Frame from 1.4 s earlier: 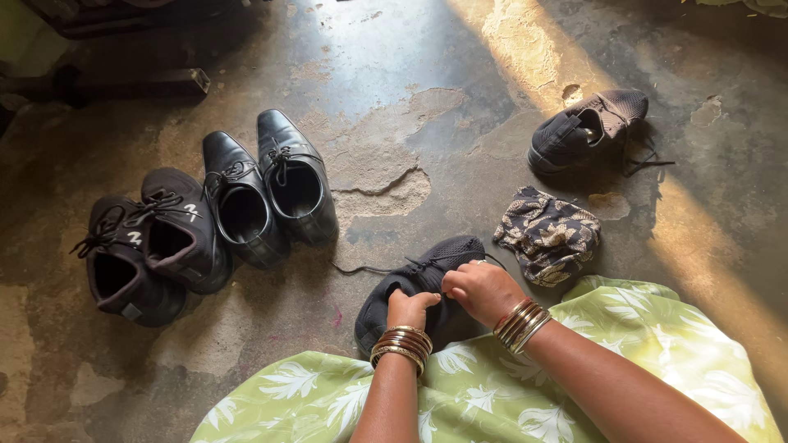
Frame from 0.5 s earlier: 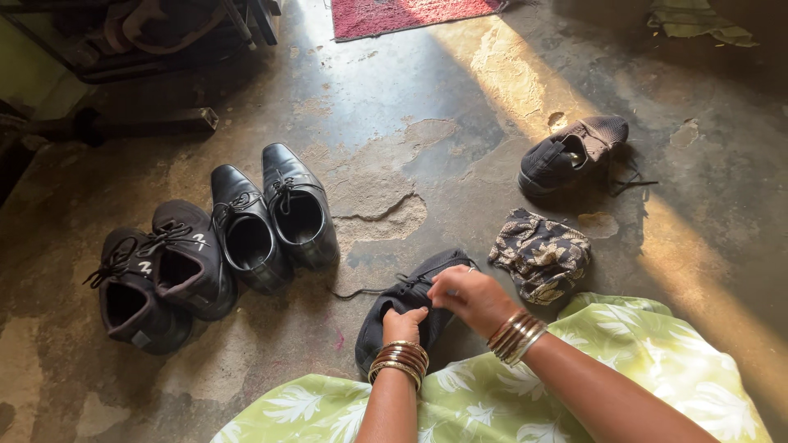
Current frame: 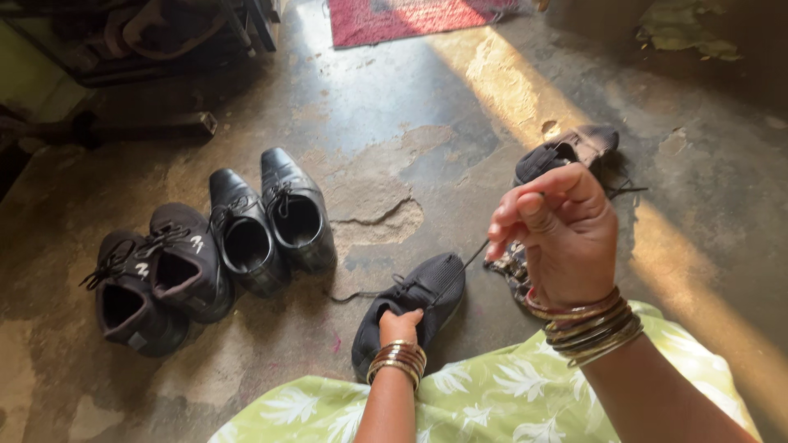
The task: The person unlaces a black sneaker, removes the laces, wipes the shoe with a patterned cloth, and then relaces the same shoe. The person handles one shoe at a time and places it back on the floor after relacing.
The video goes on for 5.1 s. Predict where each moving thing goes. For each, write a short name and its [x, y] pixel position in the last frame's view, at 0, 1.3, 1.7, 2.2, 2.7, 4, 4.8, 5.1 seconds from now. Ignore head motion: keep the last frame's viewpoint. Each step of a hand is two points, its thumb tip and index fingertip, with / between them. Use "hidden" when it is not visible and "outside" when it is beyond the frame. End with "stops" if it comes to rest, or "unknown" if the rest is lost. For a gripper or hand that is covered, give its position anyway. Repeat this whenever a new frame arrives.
black knit sneaker: [411, 310] [413, 315] [414, 317] [416, 321] [408, 333] stops
left hand: [420, 308]/[412, 304] [395, 292]/[407, 286] [400, 295]/[409, 289] [419, 302]/[405, 317] [414, 306]/[390, 316] [405, 304]/[406, 313] [411, 304]/[404, 320] [411, 304]/[407, 314]
right hand: [534, 196]/[529, 192] [450, 303]/[438, 289] [442, 304]/[438, 294] [457, 298]/[455, 296] [434, 295]/[434, 290] [421, 299]/[418, 293] [419, 294]/[416, 284] [425, 295]/[421, 283]

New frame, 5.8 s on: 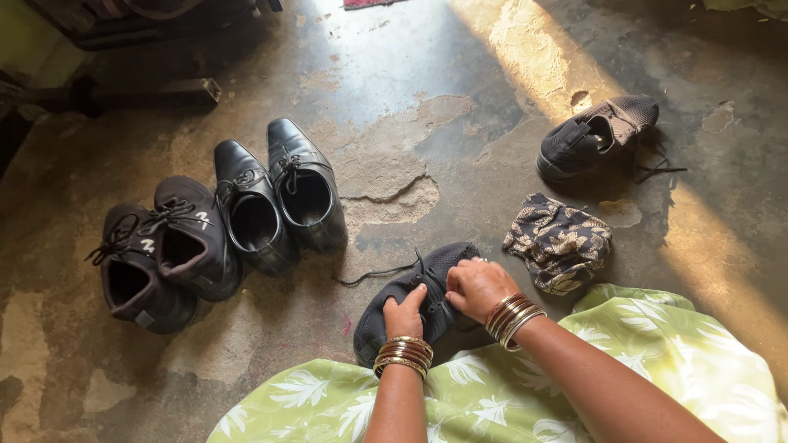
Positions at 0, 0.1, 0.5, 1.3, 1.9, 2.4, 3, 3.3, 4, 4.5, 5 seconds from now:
left hand: [421, 284]/[415, 287] [423, 286]/[414, 286] [428, 288]/[415, 292] [433, 291]/[416, 295] [431, 290]/[414, 292] [439, 303]/[414, 303] [439, 307]/[402, 295] [438, 303]/[407, 296] [439, 312]/[407, 302] [438, 313]/[411, 302] [428, 301]/[402, 295]
right hand: [448, 294]/[455, 288] [450, 288]/[457, 287] [459, 262]/[460, 267] [471, 314]/[474, 302] [555, 202]/[549, 201] [581, 179]/[560, 194] [458, 302]/[453, 297] [459, 295]/[456, 287] [452, 307]/[455, 302] [452, 306]/[457, 299] [447, 310]/[442, 303]

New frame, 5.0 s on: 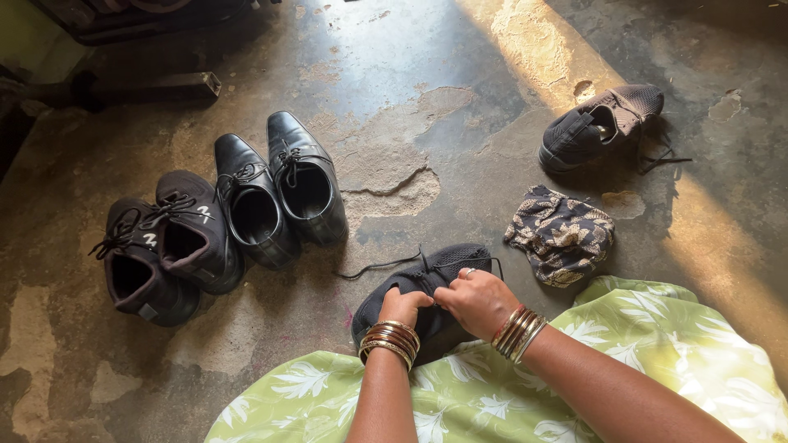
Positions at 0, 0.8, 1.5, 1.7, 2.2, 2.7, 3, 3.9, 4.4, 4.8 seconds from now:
black knit sneaker: [424, 302] [422, 296] [444, 312] [451, 315] [455, 315] [454, 312] [449, 310] [440, 298] stops
black shoelace: [433, 271] [441, 274] [463, 284] [464, 288] [465, 288] [467, 287] [465, 292] [454, 275] stops
left hand: [428, 297]/[402, 292] [425, 288]/[417, 281] [457, 294]/[428, 303] [448, 298]/[427, 300] [381, 264]/[367, 259] [453, 307]/[421, 309] [447, 284]/[413, 285] [443, 289]/[420, 288] [443, 288]/[416, 284] [443, 295]/[427, 284]
right hand: [446, 307]/[442, 300] [544, 168]/[547, 168] [475, 238]/[468, 245] [502, 223]/[492, 230] [544, 200]/[531, 203] [587, 175]/[569, 175] [561, 189]/[546, 184] [479, 286]/[472, 281] [477, 285]/[473, 279] [487, 265]/[476, 265]

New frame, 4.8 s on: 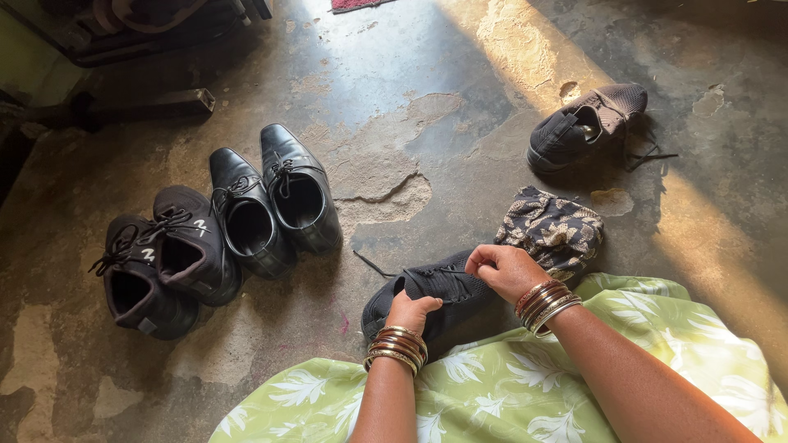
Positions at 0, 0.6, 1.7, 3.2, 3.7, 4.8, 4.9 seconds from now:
right hand: [479, 269]/[470, 269] [470, 288]/[472, 282] [474, 295]/[467, 289] [486, 276]/[476, 276] [463, 306]/[459, 301] [462, 292]/[462, 281] [461, 280]/[466, 271]

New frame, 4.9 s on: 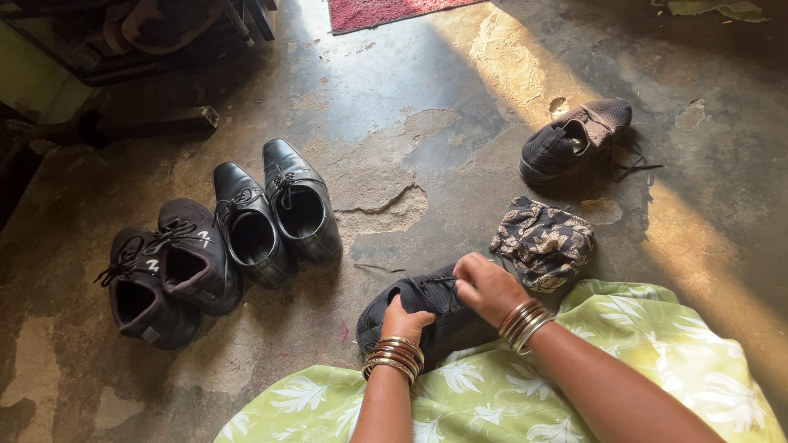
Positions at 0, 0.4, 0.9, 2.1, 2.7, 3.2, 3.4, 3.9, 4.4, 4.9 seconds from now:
black knit sneaker: [428, 315] [431, 317] [435, 311] [435, 314] [429, 315] [429, 313] [427, 315] [424, 310] [399, 295] [403, 296]
black shoelace: [438, 285] [433, 285] [452, 290] [452, 286] [445, 283] [443, 285] [442, 286] [437, 283] [416, 272] [423, 274]
left hand: [432, 315]/[421, 297] [433, 315]/[420, 298] [433, 316]/[404, 291] [434, 318]/[411, 295] [442, 319]/[423, 299] [439, 316]/[428, 298] [436, 319]/[427, 301] [439, 315]/[404, 296] [416, 297]/[390, 289] [400, 282]/[399, 280]
right hand: [456, 286]/[461, 278] [453, 305]/[447, 294] [586, 202]/[554, 211] [567, 188]/[557, 177] [458, 306]/[456, 303] [458, 312]/[457, 307] [454, 314]/[453, 309] [447, 310]/[444, 304] [520, 235]/[512, 232] [470, 262]/[466, 266]

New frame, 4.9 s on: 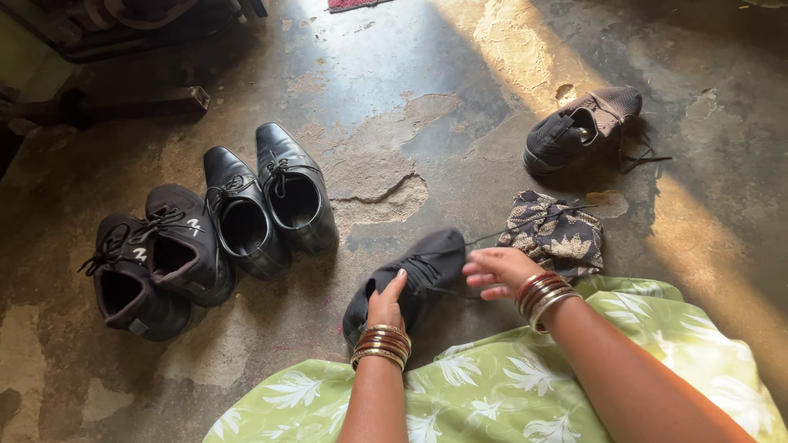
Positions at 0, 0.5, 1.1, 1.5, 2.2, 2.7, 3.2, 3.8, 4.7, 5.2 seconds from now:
black knit sneaker: [406, 288] [421, 293] [423, 294] [427, 297] [427, 297] [427, 297] [427, 297] [423, 297] [434, 295] [428, 300]
black shoelace: [426, 266] [443, 274] [444, 274] [452, 268] [430, 275] [430, 277] [438, 273] [459, 271] [451, 271] [454, 276]
left hand: [403, 273]/[402, 271] [416, 279]/[411, 282] [427, 287]/[407, 283] [435, 293]/[425, 286] [372, 254]/[372, 260] [370, 249]/[374, 255] [403, 250]/[416, 251] [437, 283]/[441, 283] [426, 268]/[427, 253] [444, 293]/[442, 294]
right hand: [475, 254]/[471, 258] [500, 243]/[496, 258] [504, 214]/[478, 219] [528, 202]/[495, 203] [466, 288]/[445, 299] [478, 247]/[459, 258] [465, 262]/[460, 231] [487, 238]/[481, 242] [472, 293]/[461, 279] [470, 291]/[464, 283]

